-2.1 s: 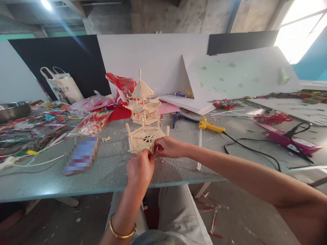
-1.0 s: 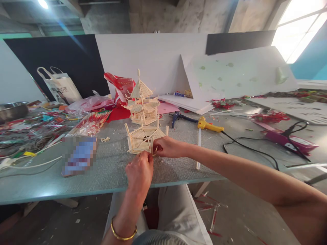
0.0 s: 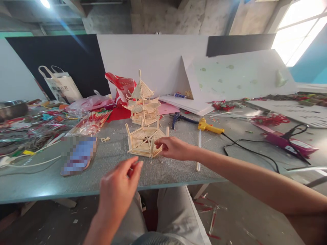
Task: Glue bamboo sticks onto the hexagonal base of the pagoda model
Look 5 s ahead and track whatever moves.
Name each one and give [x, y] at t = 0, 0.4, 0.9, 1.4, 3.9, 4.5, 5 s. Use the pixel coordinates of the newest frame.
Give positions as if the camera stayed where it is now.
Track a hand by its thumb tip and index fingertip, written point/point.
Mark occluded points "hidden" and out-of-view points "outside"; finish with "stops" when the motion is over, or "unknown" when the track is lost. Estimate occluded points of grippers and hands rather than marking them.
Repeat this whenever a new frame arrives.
left hand: [138, 163]/[136, 158] [124, 136]/[125, 132] [129, 137]/[131, 133] [129, 140]/[129, 141] unknown
right hand: [163, 153]/[156, 150] [167, 152]/[163, 151] [161, 153]/[158, 154] [167, 148]/[166, 150] [177, 191]/[171, 196] [191, 148]/[186, 149] [176, 152]/[173, 153]

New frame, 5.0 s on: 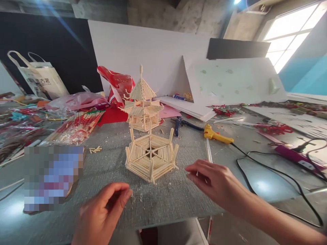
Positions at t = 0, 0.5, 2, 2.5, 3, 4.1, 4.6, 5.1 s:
left hand: [129, 195]/[127, 191] [153, 188]/[148, 174] [157, 187]/[152, 177] [153, 190]/[148, 176] [144, 195]/[140, 191] [158, 193]/[153, 184] [148, 193]/[143, 186] [127, 166]/[125, 162]
right hand: [191, 177]/[185, 176] [182, 175]/[181, 173] [179, 172]/[177, 170] [187, 180]/[183, 177] [187, 202]/[189, 208] stops

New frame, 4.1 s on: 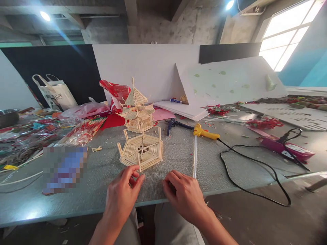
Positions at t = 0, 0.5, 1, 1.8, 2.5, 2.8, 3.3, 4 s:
left hand: [141, 176]/[139, 170] [132, 174]/[131, 171] [119, 157]/[118, 156] [112, 160]/[115, 160] [111, 171]/[112, 178] stops

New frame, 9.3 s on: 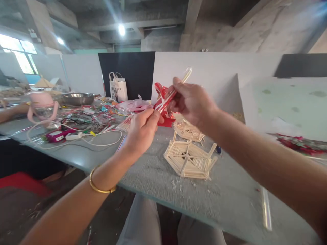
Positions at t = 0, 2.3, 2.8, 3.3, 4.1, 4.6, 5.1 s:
bamboo stick: [173, 94] [194, 158] [228, 164] [225, 191] [223, 191] [222, 178] [220, 177]
bamboo stick: [172, 94] hidden hidden [160, 143] stops
clear and red chopstick wrapper: [174, 92] [160, 127] hidden hidden hidden hidden hidden
left hand: [161, 113]/[163, 124] [164, 118]/[163, 123] unknown
right hand: [173, 75]/[163, 93] [229, 191]/[233, 206] [266, 204]/[259, 210] [269, 215]/[270, 222] [253, 198]/[243, 201] [251, 191]/[243, 193] [246, 184]/[242, 189]

